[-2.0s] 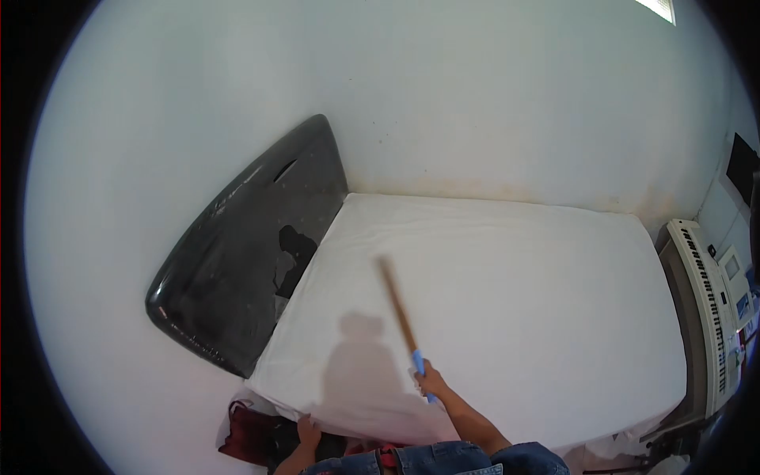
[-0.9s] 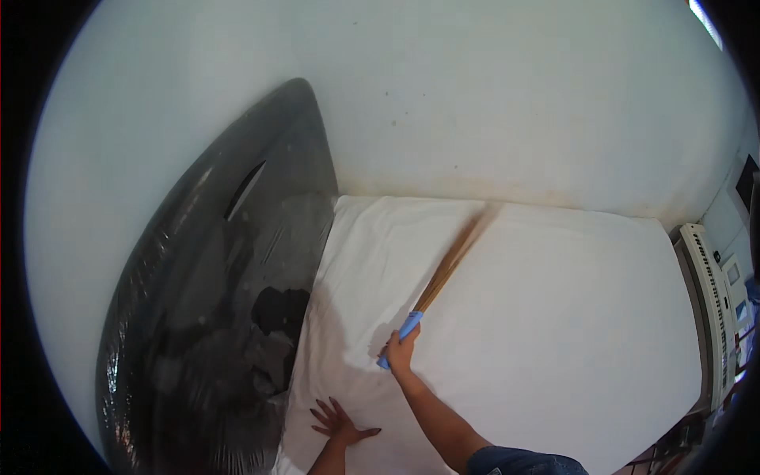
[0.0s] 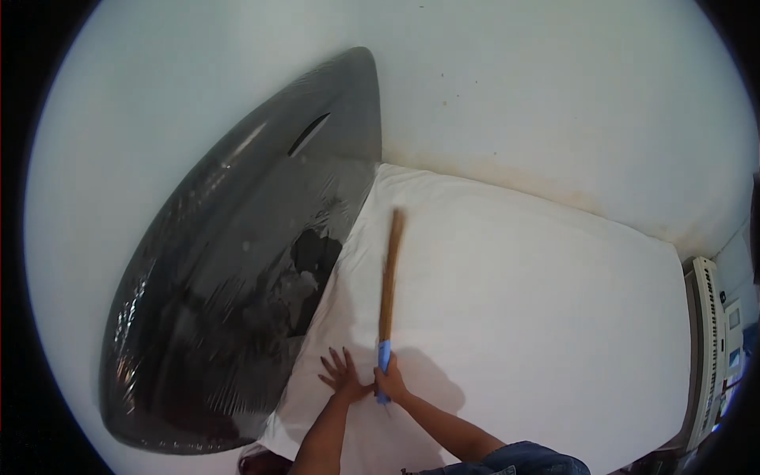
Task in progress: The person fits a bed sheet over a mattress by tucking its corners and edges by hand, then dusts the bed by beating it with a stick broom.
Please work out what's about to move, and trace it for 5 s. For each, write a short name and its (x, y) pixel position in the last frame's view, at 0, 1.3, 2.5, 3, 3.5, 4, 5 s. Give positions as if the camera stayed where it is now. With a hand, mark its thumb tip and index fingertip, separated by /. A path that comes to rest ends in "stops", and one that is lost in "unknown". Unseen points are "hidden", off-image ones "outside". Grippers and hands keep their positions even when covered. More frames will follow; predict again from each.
stick broom with blue handle: (387, 306) (464, 381) (508, 390) (516, 392) (511, 398) (482, 360) (477, 355)
white bed sheet: (511, 327) (511, 327) (441, 399) (469, 385) (491, 376) (466, 396) (464, 341)
left hand: (379, 389)/(341, 350) outside (265, 427)/(267, 425) (262, 420)/(269, 422) (258, 427)/(260, 431) (287, 426)/(275, 413) (301, 410)/(296, 398)
right hand: (380, 364)/(393, 345) outside outside outside outside (441, 447)/(450, 440) (299, 365)/(302, 349)

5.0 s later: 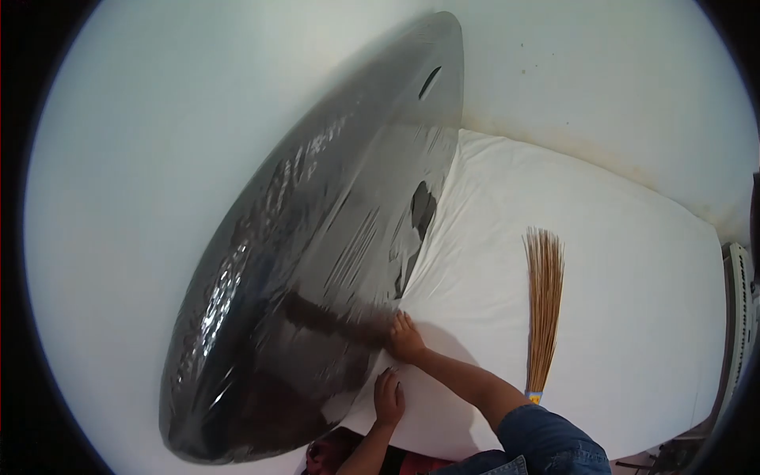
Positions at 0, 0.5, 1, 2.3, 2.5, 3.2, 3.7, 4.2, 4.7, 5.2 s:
stick broom with blue handle: (541, 332) (541, 332) (541, 332) (541, 332) (541, 332) (541, 332) (541, 332) (541, 332) (531, 328) (512, 314)
white bed sheet: (570, 297) (567, 269) (563, 266) (565, 306) (563, 312) (554, 337) (561, 350) (566, 361) (675, 338) (675, 338)
left hand: (400, 387)/(394, 373) (406, 359)/(400, 343) (406, 359)/(401, 343) (388, 391)/(381, 375) (373, 420)/(363, 405) (365, 437)/(353, 422) (357, 452)/(343, 441) (349, 437)/(333, 428) (397, 425)/(372, 418) (449, 421)/(440, 401)
right hand: (392, 336)/(395, 318) (425, 240)/(432, 222) (445, 215)/(443, 209) (386, 338)/(394, 317) (384, 342)/(393, 322) (359, 414)/(366, 389) (353, 437)/(355, 410) (405, 452)/(393, 440) (515, 424)/(543, 407) (521, 435)/(533, 423)

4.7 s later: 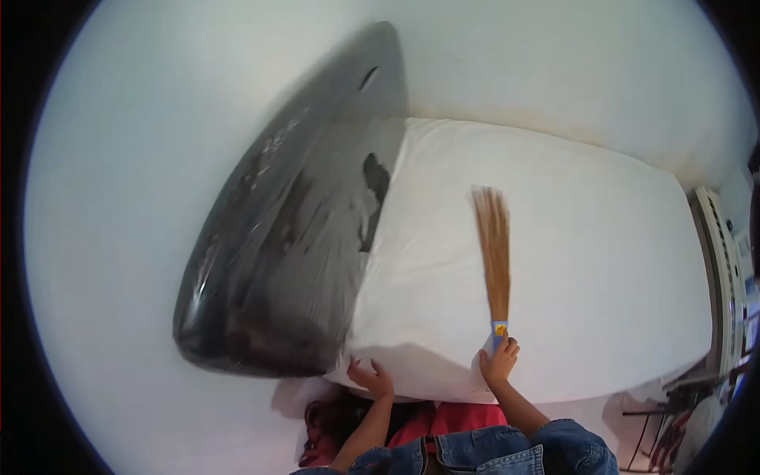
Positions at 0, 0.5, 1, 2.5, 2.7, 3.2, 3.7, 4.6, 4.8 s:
stick broom with blue handle: (498, 283) (475, 271) (622, 400) (624, 403) (643, 373) (654, 324) (684, 337) (638, 292) (639, 299)
white bed sheet: (534, 261) (534, 261) (534, 261) (534, 261) (534, 261) (534, 261) (534, 261) (680, 276) (680, 278)
left hand: (374, 362)/(351, 357) (422, 356)/(410, 336) (443, 376)/(420, 365) (656, 356)/(655, 341) (652, 354)/(650, 340) (662, 357)/(656, 345) (694, 340)/(682, 343) (706, 314)/(703, 317) (706, 315)/(702, 318)
right hand: (485, 352)/(507, 331) (491, 360)/(502, 350) (610, 430)/(609, 433) (653, 411)/(649, 414) (675, 390)/(673, 394) (688, 385)/(687, 385) (713, 360)/(710, 363) (696, 352)/(694, 355) (697, 359)/(693, 362)

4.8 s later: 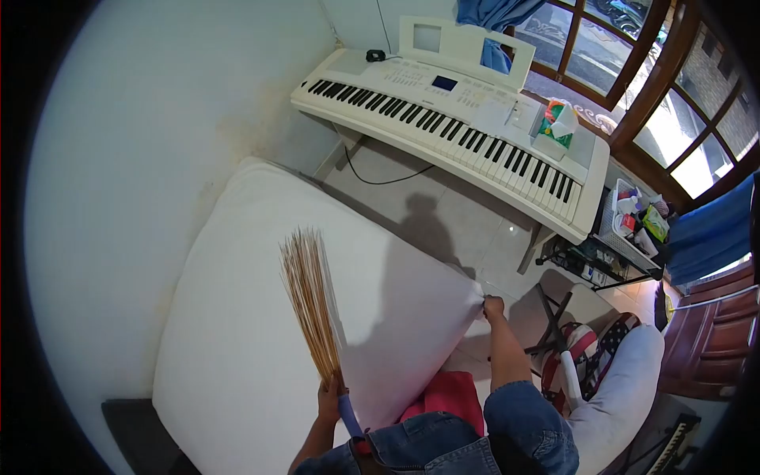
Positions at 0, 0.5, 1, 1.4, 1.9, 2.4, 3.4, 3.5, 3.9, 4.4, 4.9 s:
stick broom with blue handle: (322, 342) (315, 340) (289, 357) (323, 354) (332, 355) (337, 333) (396, 348) (392, 363) outside (416, 474) outside
left hand: (333, 376)/(338, 377) (328, 372)/(333, 374) (304, 371)/(311, 369) (315, 401)/(320, 395) (316, 432)/(323, 430) (326, 464)/(332, 459) outside outside outside outside outside
right hand: (485, 293)/(481, 304) (478, 268)/(480, 276) (345, 392)/(341, 374) (388, 374)/(399, 360) (371, 406)/(386, 396) (370, 375)/(383, 361) (400, 383)/(410, 381) (393, 400)/(402, 397) outside outside outside

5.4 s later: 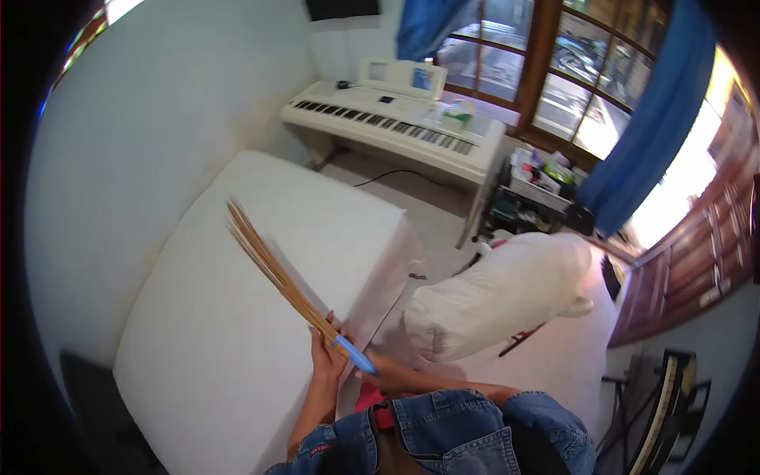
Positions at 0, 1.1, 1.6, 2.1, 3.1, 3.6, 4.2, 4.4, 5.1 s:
stick broom with blue handle: (302, 303) (342, 280) (367, 280) (375, 294) (408, 217) (369, 186) (405, 195) (378, 155) (319, 162)
folding chair: (513, 338) (554, 312) (560, 311) (524, 266) (522, 282) (522, 282) (522, 282) hidden hidden
white bolster pillow: (499, 294) (496, 288) (506, 295) (548, 311) (581, 277) (581, 277) hidden hidden hidden
left hand: (306, 328)/(329, 315) (337, 280)/(347, 274) (366, 278)/(375, 273) (376, 293)/(383, 288) (424, 226)/(430, 224) (393, 209)/(395, 203) (359, 217)/(363, 220) (362, 206)/(368, 208) (355, 227)/(361, 226)
right hand: (359, 375)/(363, 365) (565, 301)/(568, 312) (575, 301)/(576, 311) (599, 291)/(599, 299) (518, 224)/(518, 215) (407, 223)/(410, 201) (437, 199)/(442, 203) (414, 171)/(414, 175) (369, 171)/(369, 173)

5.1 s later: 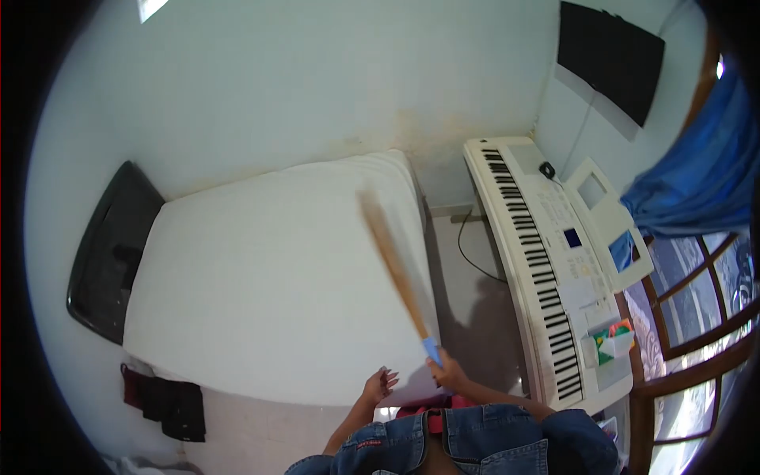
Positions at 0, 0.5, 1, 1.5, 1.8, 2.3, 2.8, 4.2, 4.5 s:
stick broom with blue handle: (403, 289) (393, 228) (325, 285) (370, 201) (325, 241) (333, 240) (340, 244) (351, 236) (350, 237)
white bed sheet: (291, 279) (291, 279) (291, 279) (291, 279) (291, 279) (291, 279) (293, 228) (297, 255) (295, 252)
left hand: (382, 367)/(390, 369) (373, 360)/(382, 366) (384, 358)/(379, 371) (382, 357)/(379, 370) (361, 275)/(366, 281) (356, 229)/(360, 232) (350, 236)/(352, 240) (365, 228)/(367, 233) (365, 230)/(367, 234)
right hand: (432, 357)/(436, 353) (440, 255)/(444, 252) (385, 289)/(388, 283) (411, 237)/(417, 235) (388, 244)/(390, 242) (402, 227)/(400, 225) (407, 156)/(410, 156) (402, 167)/(402, 172) (408, 180)/(408, 185)

